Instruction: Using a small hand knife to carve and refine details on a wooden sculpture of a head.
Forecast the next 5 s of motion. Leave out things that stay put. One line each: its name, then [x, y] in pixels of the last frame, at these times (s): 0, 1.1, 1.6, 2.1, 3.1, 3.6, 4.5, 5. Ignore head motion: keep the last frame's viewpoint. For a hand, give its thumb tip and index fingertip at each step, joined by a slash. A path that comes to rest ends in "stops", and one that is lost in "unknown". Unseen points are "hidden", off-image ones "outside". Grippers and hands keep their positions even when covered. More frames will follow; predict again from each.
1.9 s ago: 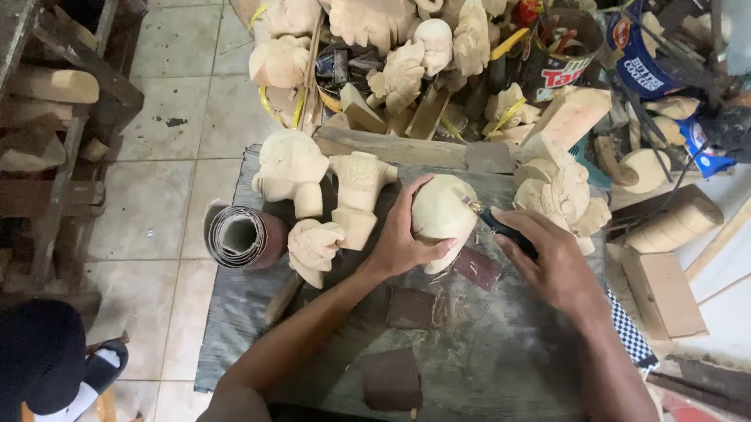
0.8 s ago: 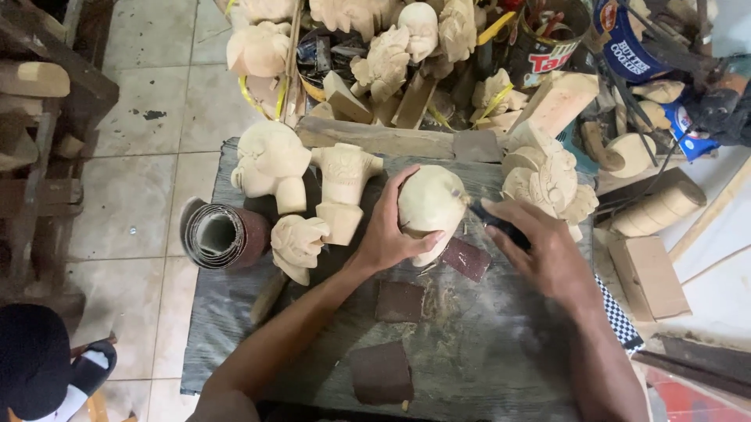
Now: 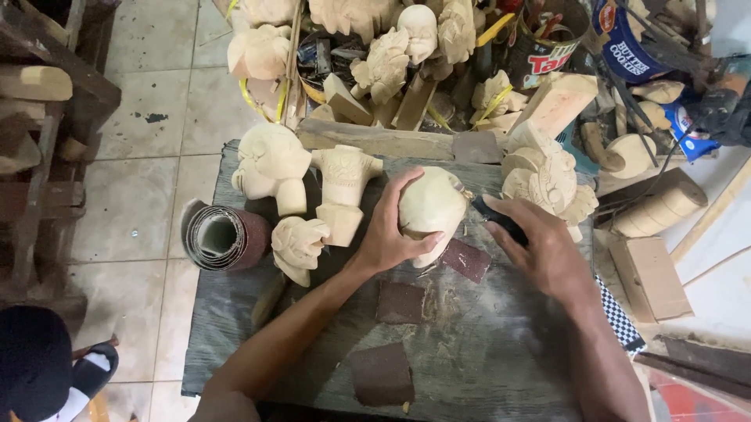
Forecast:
black rotary carving tool: [501, 219] [490, 231] [506, 209] [498, 206] [494, 209] [491, 202] [506, 198] [506, 197]
right hand: [487, 231]/[484, 211] [483, 245]/[476, 226] [498, 242]/[512, 208] [492, 216]/[482, 192] [483, 221]/[474, 214] [480, 215]/[473, 206] [496, 208]/[483, 193] [494, 206]/[485, 196]

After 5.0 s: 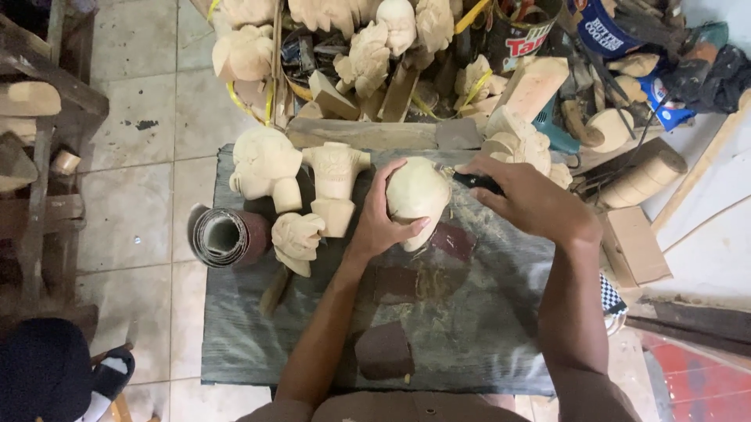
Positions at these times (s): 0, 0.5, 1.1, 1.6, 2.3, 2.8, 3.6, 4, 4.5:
black rotary carving tool: [480, 182] [479, 183] [465, 193] [463, 188] [465, 182] [464, 186] stops
right hand: [469, 190]/[461, 182] [470, 191]/[461, 183] [453, 201]/[443, 194] [459, 194]/[437, 186] [458, 191]/[439, 176] [457, 195]/[440, 188] [456, 196]/[437, 190] [453, 197]/[430, 190] [449, 198]/[428, 186]

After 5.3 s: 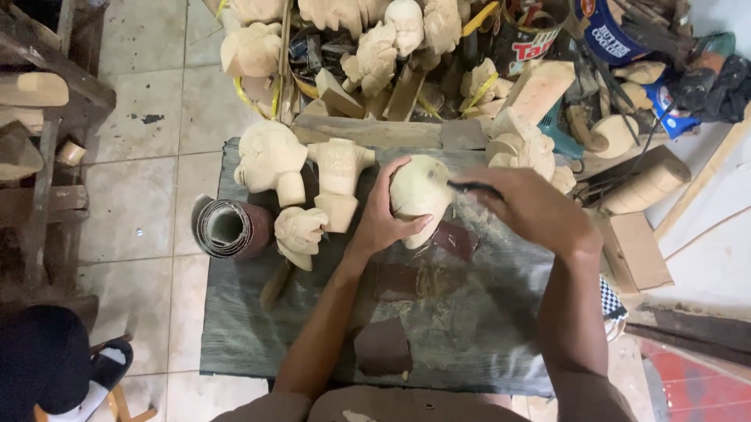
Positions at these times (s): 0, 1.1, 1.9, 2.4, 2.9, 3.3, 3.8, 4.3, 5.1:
black rotary carving tool: [479, 189] [493, 180] [474, 188] [471, 190] [479, 191] [483, 190] [483, 188] [478, 196] [476, 207]
left hand: [431, 219]/[406, 156] [444, 226]/[418, 144] [430, 221]/[417, 147] [433, 224]/[421, 151] [438, 230]/[434, 157] [439, 230]/[435, 156] [436, 232]/[429, 162] stops
right hand: [472, 195]/[442, 186] [488, 189]/[461, 150] [463, 196]/[453, 193] [467, 200]/[448, 193] [479, 199]/[448, 187] [482, 198]/[453, 184] [478, 198]/[458, 189] [475, 204]/[449, 194] [468, 214]/[450, 205]

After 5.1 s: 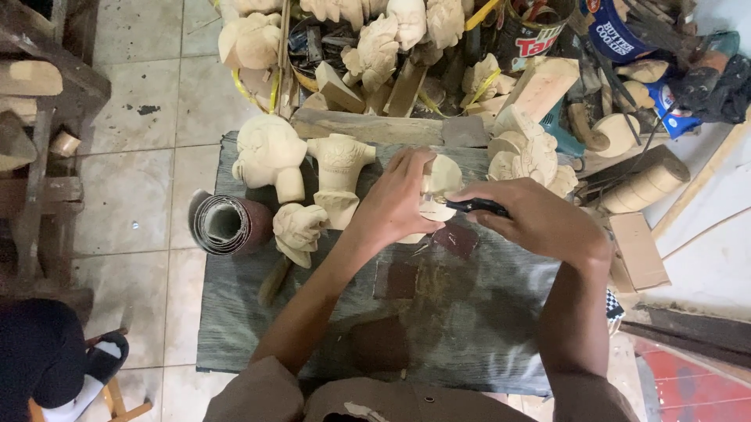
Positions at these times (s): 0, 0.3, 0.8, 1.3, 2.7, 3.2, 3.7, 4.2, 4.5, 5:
black rotary carving tool: [479, 205] [478, 204] [483, 197] [487, 189] [475, 192] [483, 200] [488, 195] [481, 193] [482, 201] [486, 192]
right hand: [470, 213]/[452, 203] [470, 213]/[450, 208] [479, 208]/[454, 197] [474, 199]/[459, 176] [462, 201]/[463, 200] [473, 211]/[462, 206] [478, 209]/[470, 203] [476, 204]/[462, 197] [469, 211]/[456, 202] [474, 203]/[455, 173]

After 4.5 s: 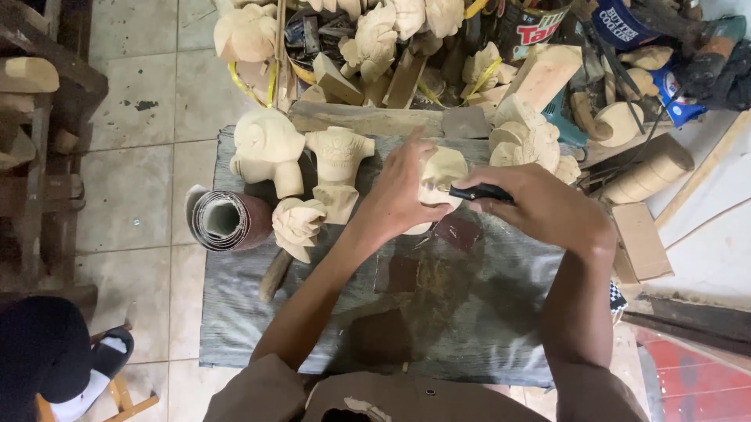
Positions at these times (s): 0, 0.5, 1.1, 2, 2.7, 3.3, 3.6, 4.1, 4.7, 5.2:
black rotary carving tool: [482, 192] [487, 183] [465, 182] [461, 185] [463, 187] [457, 193] [464, 186] [463, 172] [462, 182] [468, 176]
left hand: [450, 211]/[430, 137] [443, 215]/[433, 152] [431, 210]/[419, 150] [431, 211]/[416, 148] [430, 210]/[417, 150] [432, 209]/[416, 149] [433, 210]/[418, 149] [434, 212]/[418, 147] [435, 216]/[414, 138] [432, 217]/[412, 142]
right hand: [470, 202]/[456, 194] [474, 195]/[455, 164] [450, 187]/[442, 183] [452, 199]/[448, 194] [455, 197]/[449, 192] [448, 204]/[440, 198] [453, 194]/[454, 193] [453, 179]/[455, 180] [452, 187]/[454, 190] [457, 183]/[461, 185]

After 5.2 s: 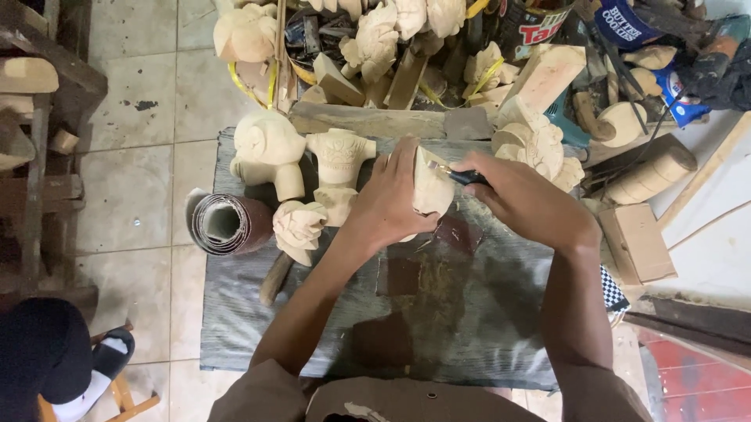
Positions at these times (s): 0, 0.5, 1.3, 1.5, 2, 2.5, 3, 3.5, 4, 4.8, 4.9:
black rotary carving tool: [472, 178] [463, 175] [459, 172] [456, 174] [455, 176] [474, 163] [463, 177] [468, 180] [469, 188] [471, 176] [468, 176]
left hand: [435, 219]/[414, 142] [436, 209]/[410, 137] [434, 211]/[408, 139] [436, 212]/[408, 137] stops
right hand: [460, 185]/[464, 187] [454, 183]/[462, 190] [450, 178]/[432, 160] [444, 176]/[448, 185] [445, 181]/[459, 198] [470, 181]/[461, 163] [469, 192]/[445, 160] [472, 194]/[447, 166] [471, 202]/[447, 180] [476, 190]/[453, 164] [472, 190]/[447, 165]

